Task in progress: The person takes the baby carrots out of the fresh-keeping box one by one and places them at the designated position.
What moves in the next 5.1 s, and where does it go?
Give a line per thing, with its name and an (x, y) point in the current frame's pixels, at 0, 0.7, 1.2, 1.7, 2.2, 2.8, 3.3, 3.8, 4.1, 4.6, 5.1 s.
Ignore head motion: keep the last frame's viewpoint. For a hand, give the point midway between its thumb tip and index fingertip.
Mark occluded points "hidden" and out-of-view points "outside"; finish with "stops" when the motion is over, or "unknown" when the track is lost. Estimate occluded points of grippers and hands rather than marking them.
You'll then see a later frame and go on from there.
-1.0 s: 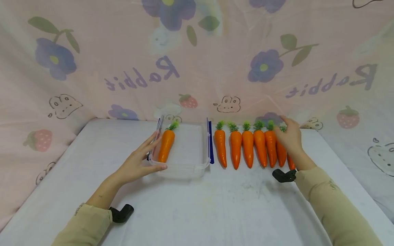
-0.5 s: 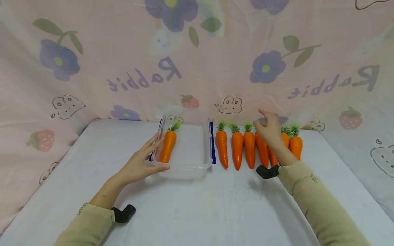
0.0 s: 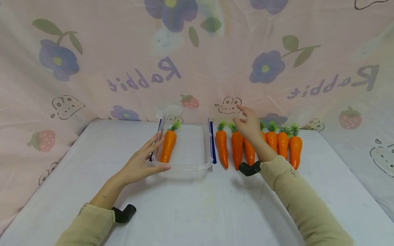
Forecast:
orange toy carrot with green top: (169, 144) (169, 144) (169, 144) (169, 144) (169, 144) (167, 144) (177, 145) (175, 135) (176, 129) (186, 122) (202, 122)
right hand: (239, 111) (210, 111) (191, 119) (176, 128) (166, 134) (163, 140) (170, 142) (169, 132) (171, 128) (182, 122) (198, 121)

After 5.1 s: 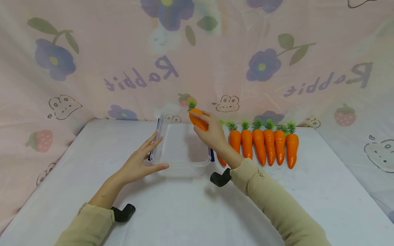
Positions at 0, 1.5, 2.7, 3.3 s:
orange toy carrot with green top: (199, 120) (245, 126) (279, 134) (293, 139)
right hand: (195, 119) (241, 125) (277, 131) (292, 134)

